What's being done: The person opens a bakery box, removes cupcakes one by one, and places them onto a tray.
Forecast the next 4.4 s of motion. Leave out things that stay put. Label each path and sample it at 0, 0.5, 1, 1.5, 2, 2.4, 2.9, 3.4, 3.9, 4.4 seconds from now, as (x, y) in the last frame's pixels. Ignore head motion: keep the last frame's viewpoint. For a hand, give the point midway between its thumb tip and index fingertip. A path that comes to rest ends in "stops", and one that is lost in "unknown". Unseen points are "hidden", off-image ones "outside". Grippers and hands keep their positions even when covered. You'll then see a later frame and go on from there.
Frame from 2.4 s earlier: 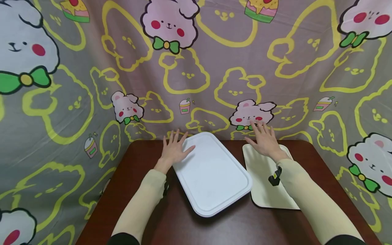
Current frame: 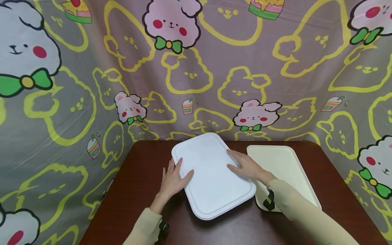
left hand: (187, 165) (188, 163) (190, 160) (192, 159) (194, 157) unknown
right hand: (228, 157) (230, 160) (230, 163) (231, 166) (233, 169) (234, 171) (238, 163) (239, 160) stops

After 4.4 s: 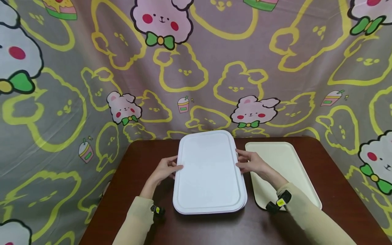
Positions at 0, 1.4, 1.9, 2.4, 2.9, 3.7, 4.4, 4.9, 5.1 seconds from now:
white rectangular lid: (208, 170) (188, 171) (181, 171) (172, 171) (160, 171) (148, 170) (148, 170) (146, 171) (145, 172)
left hand: (181, 161) (160, 164) (153, 165) (145, 165) (134, 164) (127, 168) (129, 171) stops
right hand: (236, 157) (215, 156) (208, 155) (198, 156) (187, 156) (169, 163) (165, 172) (165, 177) (164, 176)

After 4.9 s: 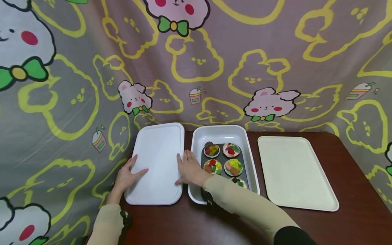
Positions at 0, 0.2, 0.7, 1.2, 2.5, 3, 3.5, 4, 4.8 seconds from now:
left hand: (140, 162) (139, 163) (142, 163) (145, 164) (176, 167) (191, 176) (199, 185) unknown
right hand: (175, 169) (175, 168) (176, 171) (180, 178) (202, 147) (218, 148) (224, 149) (227, 151) (230, 154)

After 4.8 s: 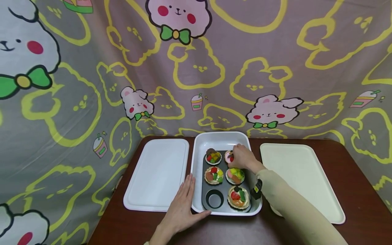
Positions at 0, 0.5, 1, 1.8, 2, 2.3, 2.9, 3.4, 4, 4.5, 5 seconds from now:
pink frosted strawberry cupcake: (233, 157) (233, 156) (231, 154) (229, 154) (228, 154) (228, 153) (232, 147) (238, 146) (245, 148) (257, 150) (273, 149)
right hand: (231, 161) (231, 159) (229, 157) (225, 156) (225, 155) (226, 154) (230, 147) (236, 147) (245, 148) (256, 151) (274, 152)

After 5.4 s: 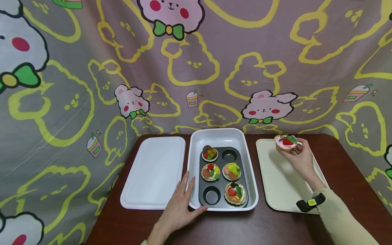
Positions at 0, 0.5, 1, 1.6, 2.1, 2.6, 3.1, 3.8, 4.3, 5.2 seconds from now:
pink frosted strawberry cupcake: (286, 142) (298, 141) (297, 143) stops
right hand: (287, 146) (301, 143) (301, 145) (297, 146) (298, 147) (299, 144) (273, 150) (239, 167) (233, 169) (230, 173)

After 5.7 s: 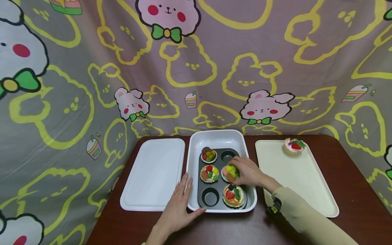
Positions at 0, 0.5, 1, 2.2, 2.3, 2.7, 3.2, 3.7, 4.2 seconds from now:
cupcake with yellow, green and orange fruit: (231, 173) (232, 167) (233, 164) (243, 154) (246, 153) (254, 149) (262, 146) (269, 145) (269, 145)
right hand: (229, 175) (229, 169) (229, 166) (244, 155) (246, 154) (253, 148) (263, 146) (270, 145) (271, 145)

